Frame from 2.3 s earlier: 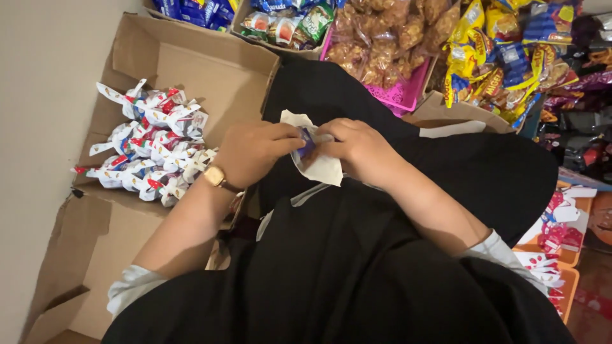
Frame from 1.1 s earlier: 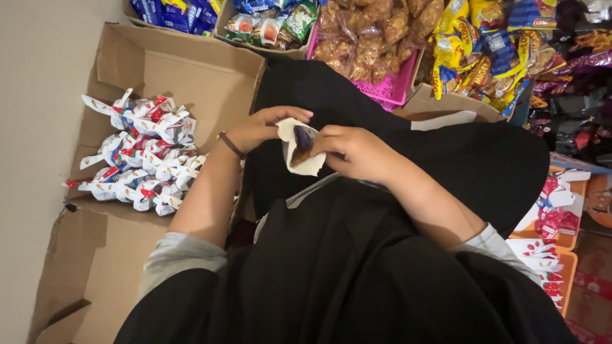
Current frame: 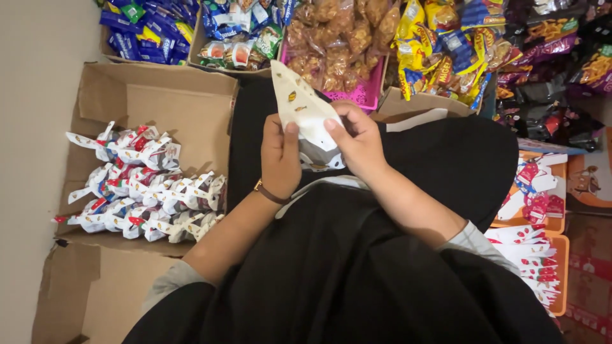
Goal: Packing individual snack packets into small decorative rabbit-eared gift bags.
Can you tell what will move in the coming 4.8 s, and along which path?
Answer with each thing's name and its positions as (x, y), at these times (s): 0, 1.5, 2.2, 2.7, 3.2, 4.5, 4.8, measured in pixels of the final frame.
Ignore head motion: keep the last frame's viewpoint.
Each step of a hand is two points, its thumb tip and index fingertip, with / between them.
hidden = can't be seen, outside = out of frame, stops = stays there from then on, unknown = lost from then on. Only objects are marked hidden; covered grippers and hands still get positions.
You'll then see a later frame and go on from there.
white penguin gift bag with long ears: (314, 139) (354, 146) (371, 147) (387, 154) (401, 169) stops
pink and white birthday tag: hidden hidden hidden hidden hidden (486, 210) (527, 184)
left hand: (291, 123)/(297, 124) (328, 126)/(317, 91) (348, 115)/(356, 115) (355, 132)/(365, 132) (381, 124)/(392, 132) (388, 121)/(401, 124) (387, 124)/(398, 124)
right hand: (327, 122)/(325, 116) (408, 99)/(392, 101) (429, 102)/(408, 104) (448, 112)/(460, 100) (440, 130)/(482, 102) (494, 213)/(498, 207) (528, 191)/(537, 181)

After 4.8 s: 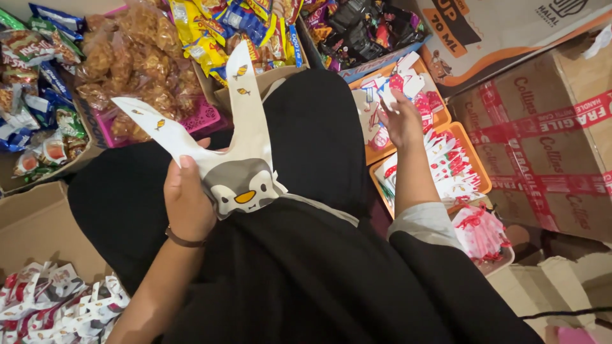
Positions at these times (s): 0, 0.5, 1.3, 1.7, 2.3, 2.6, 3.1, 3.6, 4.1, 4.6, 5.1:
white penguin gift bag with long ears: (239, 179) (239, 182) (244, 192) (242, 192) (238, 194) (236, 192) (226, 194) (225, 202) (223, 204) (219, 207) (217, 199)
pink and white birthday tag: (388, 99) (351, 73) (330, 77) (327, 68) (320, 106) (303, 130) (277, 151) (261, 168) (264, 173) (252, 188) (267, 192)
left hand: (182, 154)/(210, 139) (186, 165)/(208, 149) (191, 170)/(216, 155) (192, 173)/(216, 156) (197, 178)/(218, 162) (207, 186)/(215, 165) (204, 187)/(212, 167) (189, 191)/(209, 170) (178, 194)/(204, 176) (163, 189)/(200, 168) (155, 192)/(187, 167)
right hand: (391, 105)/(393, 92) (363, 95)/(368, 56) (353, 85)/(345, 64) (341, 77)/(346, 71) (337, 76)/(335, 63) (316, 106)/(297, 61) (284, 118)/(277, 90) (257, 151)/(258, 87) (261, 150)/(260, 99) (249, 165)/(240, 98) (268, 198)/(242, 128)

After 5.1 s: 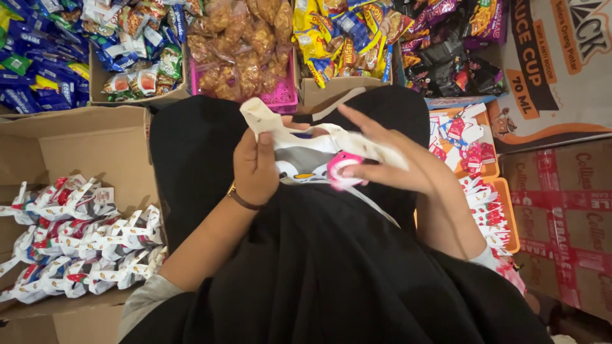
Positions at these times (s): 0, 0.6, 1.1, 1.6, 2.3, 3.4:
pink and white birthday tag: (345, 170) (354, 169) (348, 167) (347, 161) (341, 155) (342, 168)
left hand: (267, 131)/(293, 122) (273, 136)/(303, 126) (269, 128)/(290, 124) (265, 127)/(287, 120) (276, 123)/(232, 85) (294, 148)/(308, 147)
right hand: (347, 175)/(343, 106) (351, 138)/(341, 122) (338, 152)/(342, 108) (346, 132)/(336, 108) (328, 122)/(341, 78) (325, 130)/(314, 126)

